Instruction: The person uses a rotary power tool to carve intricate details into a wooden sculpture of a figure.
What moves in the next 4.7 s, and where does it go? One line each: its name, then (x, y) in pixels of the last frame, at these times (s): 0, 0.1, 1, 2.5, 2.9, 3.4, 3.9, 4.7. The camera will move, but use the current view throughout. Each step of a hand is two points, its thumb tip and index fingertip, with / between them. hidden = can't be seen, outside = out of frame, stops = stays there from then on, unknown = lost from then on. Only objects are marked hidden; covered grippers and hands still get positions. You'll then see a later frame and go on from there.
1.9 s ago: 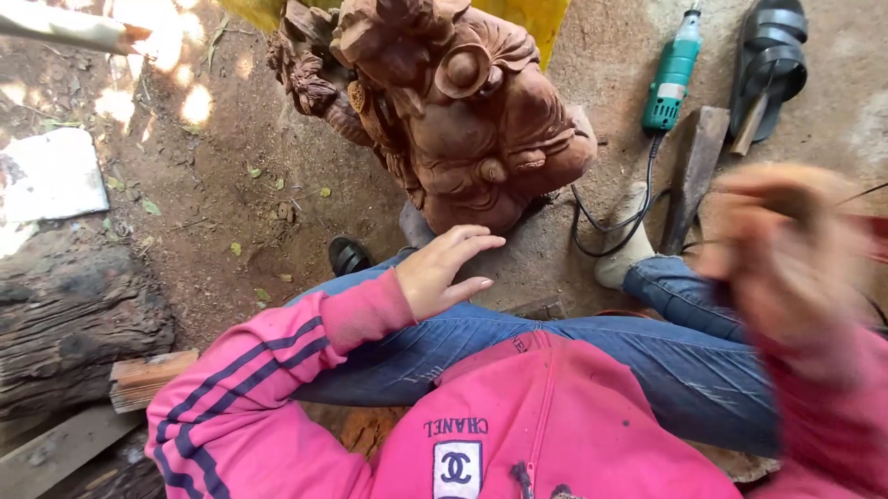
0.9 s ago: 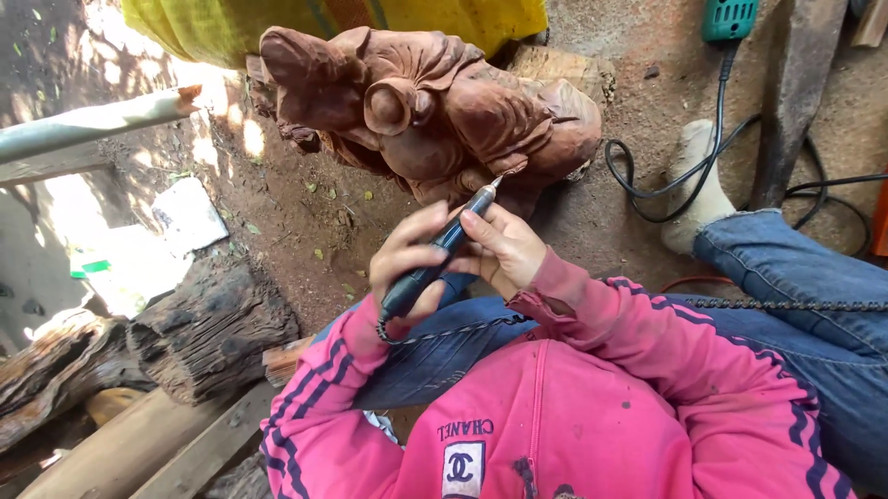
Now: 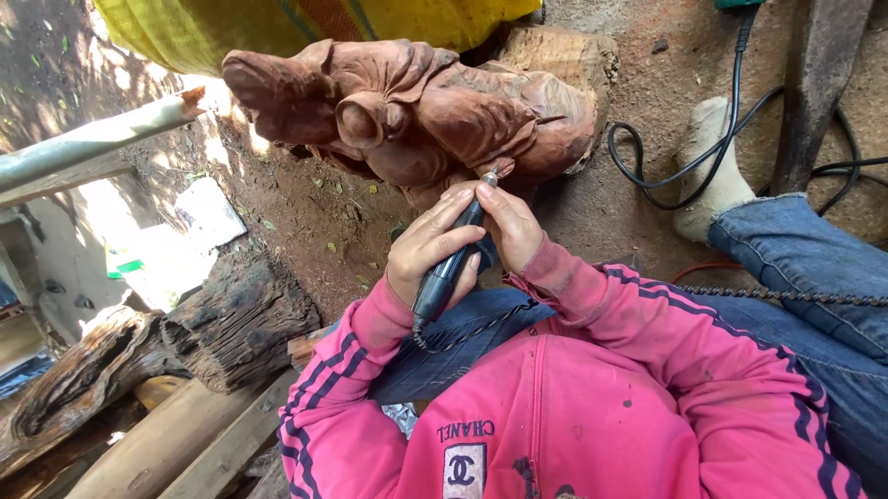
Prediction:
black pen-style rotary carving tool: (454, 254) (455, 251) (464, 249) (461, 254) (483, 256) (489, 260) stops
left hand: (478, 255)/(485, 231) (480, 253)/(487, 231) (494, 248)/(502, 228) (490, 250)/(497, 232) (504, 245)/(508, 232) (513, 259)/(512, 232) stops
right hand: (478, 178)/(452, 184) (479, 178)/(451, 184) (491, 178)/(461, 180) (489, 187)/(461, 193) (484, 186)/(452, 185) (498, 189)/(449, 197) (501, 194)/(453, 200) (495, 197)/(451, 204)

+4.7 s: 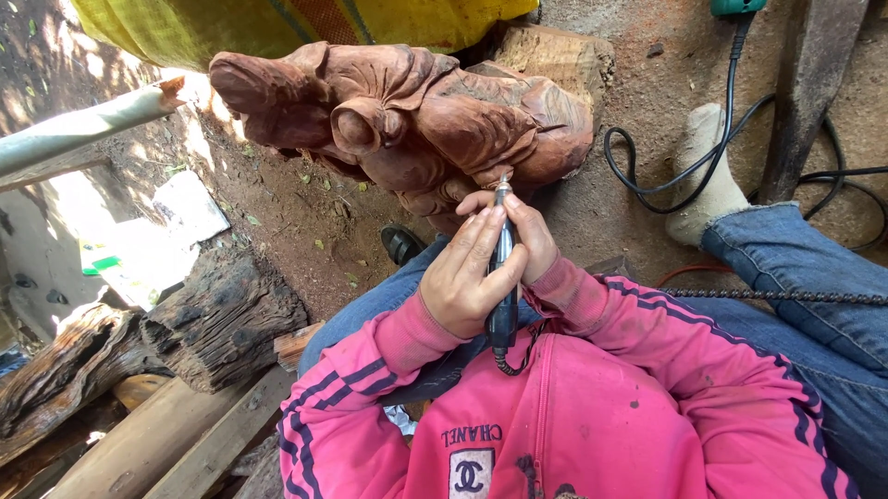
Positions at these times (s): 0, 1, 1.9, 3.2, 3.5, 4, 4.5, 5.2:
black pen-style rotary carving tool: (502, 265) (496, 265) (488, 284) (477, 286) (479, 283) (478, 278) (482, 275) (502, 260)
left hand: (523, 262)/(528, 243) (510, 261)/(517, 245) (497, 298)/(510, 299) (484, 312)/(490, 307) (484, 302)/(487, 299) (485, 291)/(491, 291) (485, 291)/(492, 295) (501, 279)/(512, 279)
right hand: (508, 199)/(462, 205) (504, 202)/(462, 210) (478, 232)/(479, 264) (482, 237)/(482, 256) (483, 227)/(484, 250) (481, 220)/(479, 246) (489, 213)/(479, 240) (521, 193)/(510, 214)

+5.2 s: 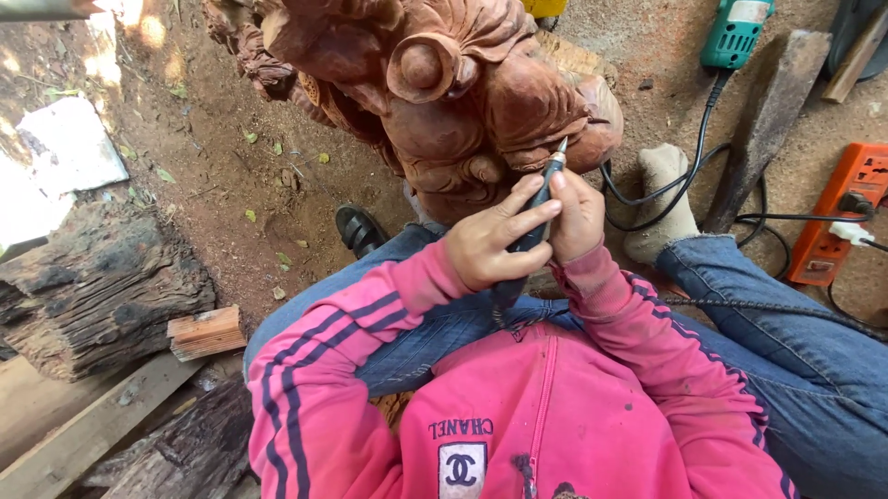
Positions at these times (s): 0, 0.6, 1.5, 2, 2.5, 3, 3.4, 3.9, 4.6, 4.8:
black pen-style rotary carving tool: (529, 231) (538, 232) (540, 232) (545, 232) (536, 235) (535, 234) (522, 238) (511, 233) (491, 236) (485, 237)
left hand: (542, 247)/(547, 250) (537, 211)/(562, 217) (553, 235)/(563, 238) (560, 236)/(567, 239) (546, 237)/(563, 239) (533, 214)/(551, 215) (539, 241)/(542, 249) (525, 253)/(528, 256) (505, 262)/(504, 259) (496, 262)/(499, 261)
right hand: (557, 172)/(537, 191) (552, 166)/(534, 191) (553, 164)/(538, 192) (555, 167)/(532, 190) (540, 171)/(523, 195) (548, 165)/(529, 192) (535, 174)/(510, 189) (536, 165)/(519, 194) (510, 167)/(493, 197) (504, 174)/(488, 200)

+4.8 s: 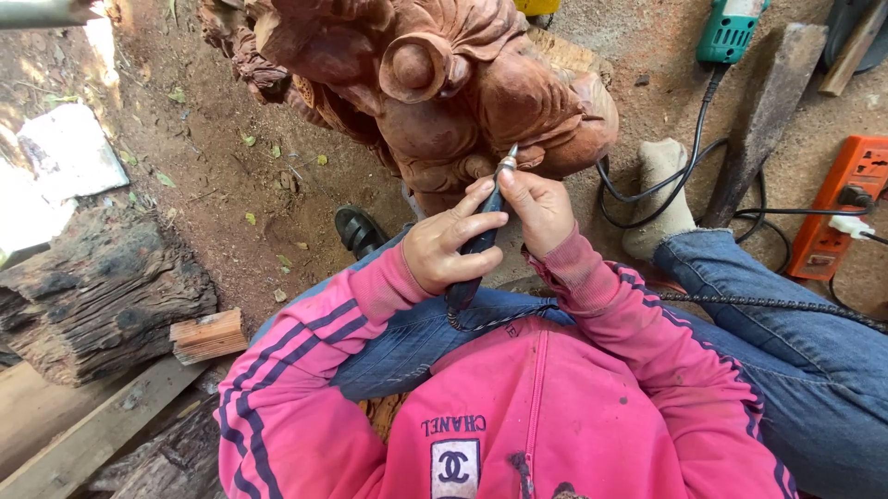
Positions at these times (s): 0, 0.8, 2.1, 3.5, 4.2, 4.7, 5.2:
black pen-style rotary carving tool: (483, 231) (469, 223) (523, 233) (577, 214) (560, 220) (571, 221) (567, 222)
left hand: (494, 256)/(498, 256) (483, 256)/(486, 244) (541, 231)/(550, 238) (607, 224)/(602, 231) (597, 230)/(586, 236) (598, 226)/(592, 233) (593, 230)/(595, 243)
right hand: (501, 169)/(485, 194) (526, 170)/(510, 187) (538, 169)/(510, 183) (590, 151)/(575, 174) (563, 162)/(550, 180) (567, 152)/(551, 177) (568, 148)/(546, 174)

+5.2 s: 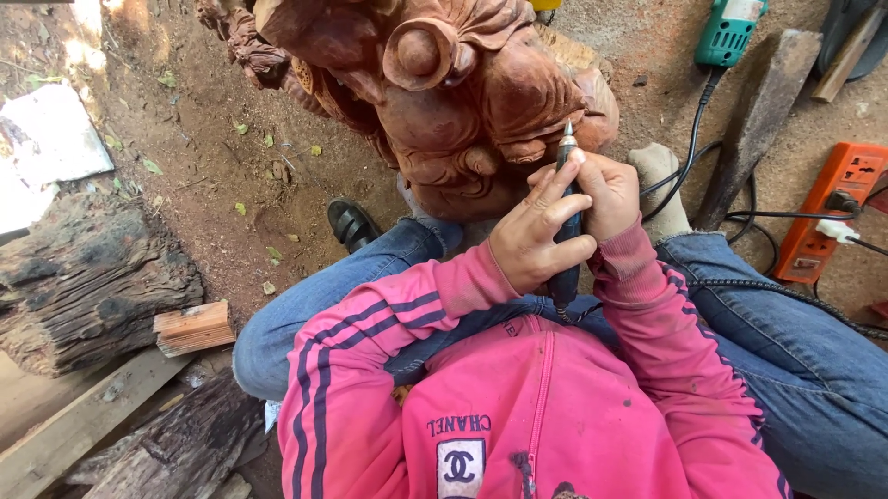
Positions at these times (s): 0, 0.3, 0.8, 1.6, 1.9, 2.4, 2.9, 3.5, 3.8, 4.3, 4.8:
black pen-style rotary carving tool: (566, 222) (540, 225) (528, 223) (541, 209) (540, 209) (523, 210) (519, 211) (571, 193) (572, 189) (582, 193) (562, 200)
left hand: (593, 230)/(594, 243) (570, 239)/(569, 248) (540, 246)/(562, 207) (560, 233)/(567, 217) (565, 232)/(568, 229) (532, 239)/(556, 191) (525, 243)/(553, 196) (605, 202)/(602, 208) (605, 195)/(599, 205) (615, 190)/(609, 203) (592, 212)/(583, 218)
right hand: (568, 146)/(545, 172) (552, 160)/(534, 177) (549, 159)/(532, 179) (560, 139)/(543, 177) (558, 138)/(543, 179) (554, 140)/(539, 180) (551, 145)/(536, 189) (577, 122)/(559, 147) (574, 122)/(559, 143) (579, 119)/(565, 137) (583, 127)/(565, 148)

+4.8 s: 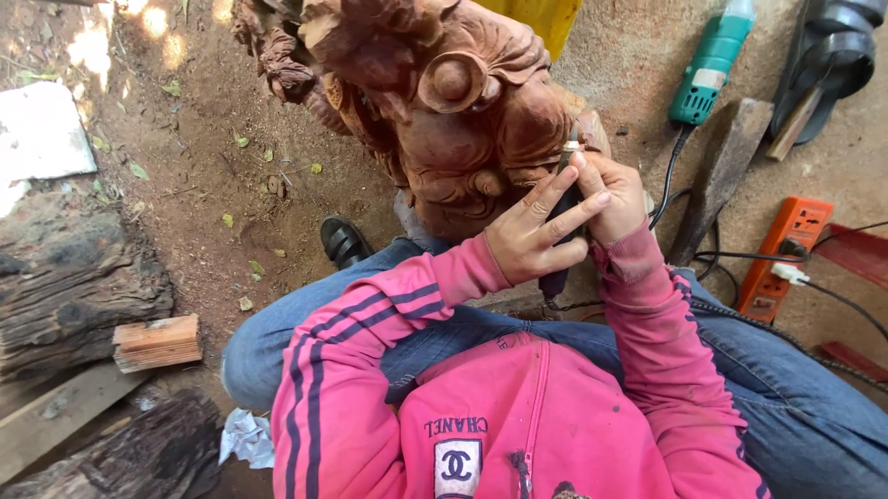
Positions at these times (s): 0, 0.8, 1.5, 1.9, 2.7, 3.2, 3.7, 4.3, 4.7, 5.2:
black pen-style rotary carving tool: (562, 219) (453, 193) (444, 178) (447, 180) (442, 177) (443, 179) (530, 203) (640, 104) (638, 92) (630, 82)
left hand: (592, 227)/(583, 234) (448, 224)/(462, 216) (425, 195)/(444, 195) (426, 192)/(444, 194) (416, 195)/(440, 193) (430, 200)/(443, 197) (557, 229)/(564, 232) (719, 39)/(710, 60) (719, 5)/(704, 50) (700, 28)/(698, 59)
right hand: (581, 157)/(563, 174) (511, 141)/(498, 141) (510, 138)/(491, 140) (517, 142)/(498, 144) (507, 142)/(491, 147) (501, 144)/(485, 145) (529, 160)/(523, 172) (568, 88)/(586, 116) (563, 83)/(588, 112) (561, 64)/(580, 103)

